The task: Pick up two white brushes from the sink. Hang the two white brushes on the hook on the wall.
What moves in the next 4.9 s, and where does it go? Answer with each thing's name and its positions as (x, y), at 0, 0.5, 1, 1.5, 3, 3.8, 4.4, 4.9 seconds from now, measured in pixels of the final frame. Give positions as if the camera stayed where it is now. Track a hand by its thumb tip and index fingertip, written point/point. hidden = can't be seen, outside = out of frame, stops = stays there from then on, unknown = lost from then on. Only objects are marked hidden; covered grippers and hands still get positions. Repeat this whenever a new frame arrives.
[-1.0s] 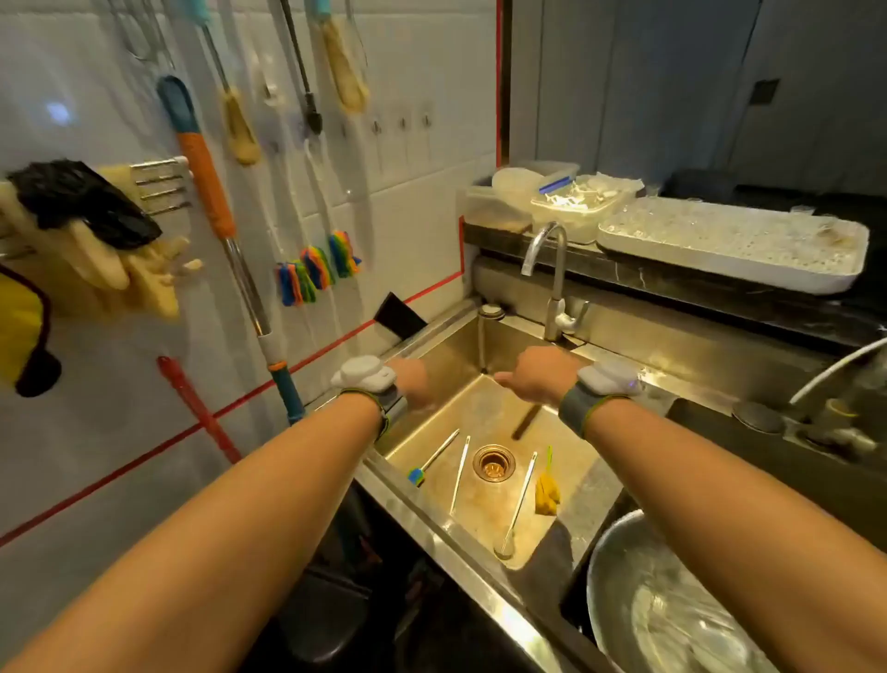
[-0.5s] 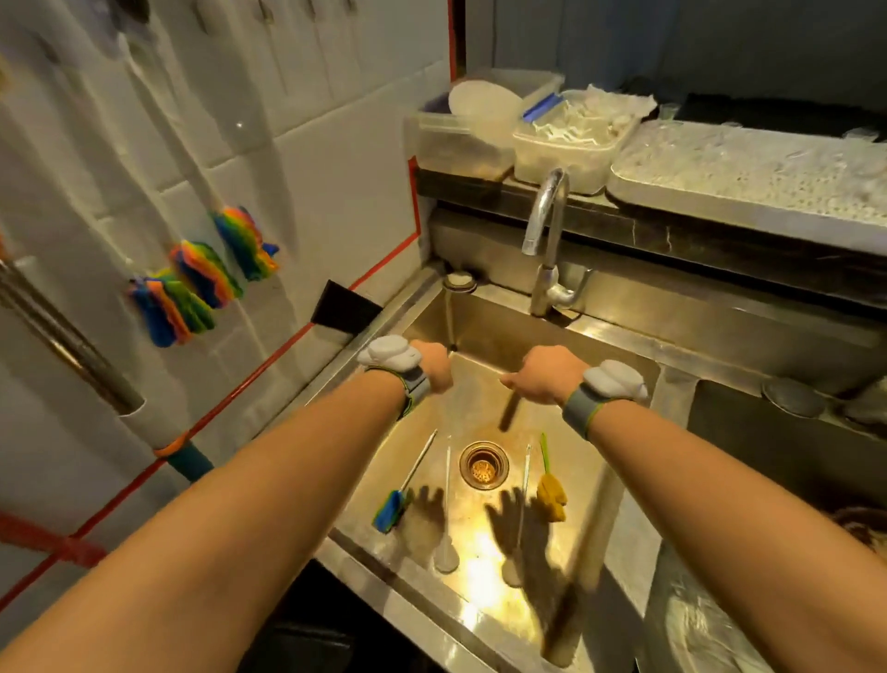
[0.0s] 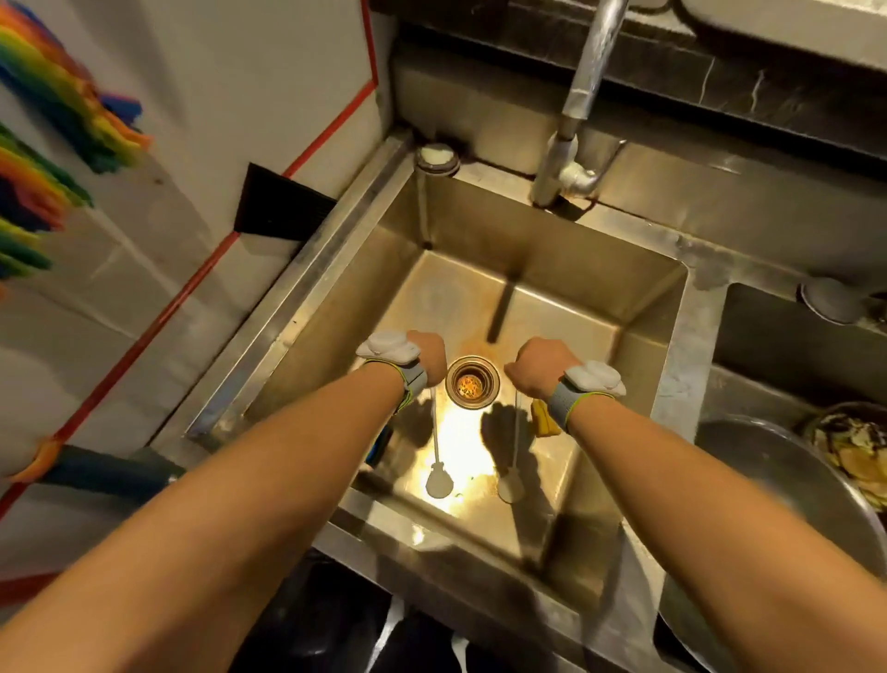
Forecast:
white round-headed brush: (437, 444) (437, 444) (436, 426) (449, 376) outside outside outside outside
white round-headed brush: (514, 447) (514, 447) (517, 437) (509, 379) outside outside outside outside
left hand: (431, 369)/(429, 375) (431, 414)/(428, 414) (432, 391)/(422, 390) (454, 345)/(456, 339) outside outside outside outside
right hand: (515, 368)/(524, 380) (504, 405)/(511, 409) (519, 397)/(529, 381) (505, 348)/(497, 341) outside outside outside outside

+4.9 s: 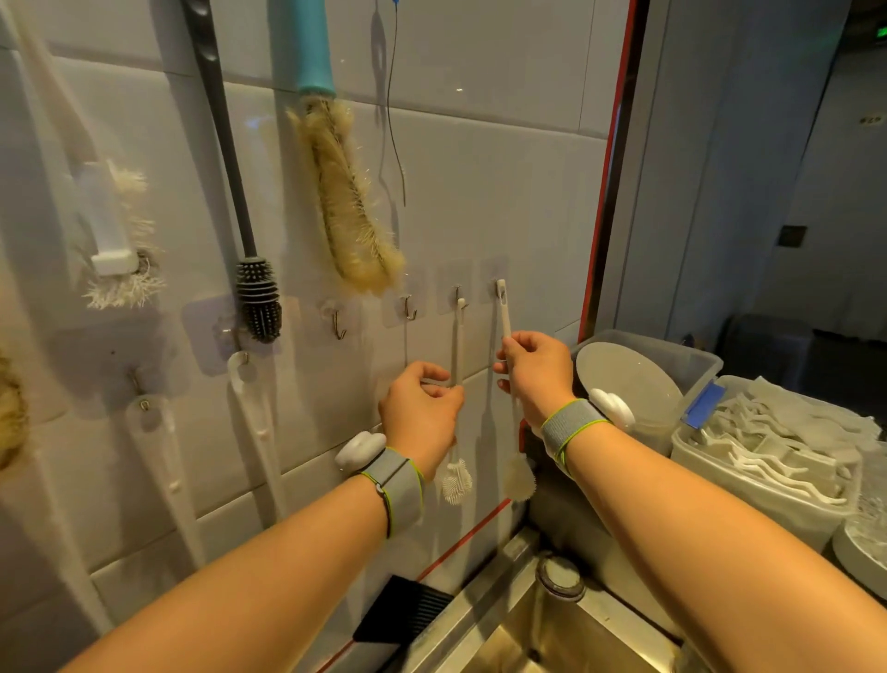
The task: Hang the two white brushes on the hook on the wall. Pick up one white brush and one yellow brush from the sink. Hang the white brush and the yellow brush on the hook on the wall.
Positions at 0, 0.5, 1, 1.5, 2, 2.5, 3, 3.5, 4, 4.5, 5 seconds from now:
white round-headed brush: (513, 393) (499, 378) stops
white-handled rainbow brush: outside outside outside outside outside outside outside outside (395, 566) (353, 477) (356, 458)
green-handled yellow brush: outside outside outside outside outside outside outside outside (537, 582) (473, 509) (448, 453)
left hand: (457, 388)/(451, 380) (462, 405)/(468, 395) (475, 487)/(485, 454) outside outside outside outside (434, 648)/(443, 643) (388, 497)/(393, 499) (346, 415)/(350, 415) (339, 410)/(344, 413)
right hand: (507, 342)/(499, 344) (514, 357)/(505, 383) (513, 506)/(538, 455) outside outside outside outside outside/(568, 662) (513, 498)/(515, 493) (464, 435)/(457, 430) (439, 394)/(436, 388)

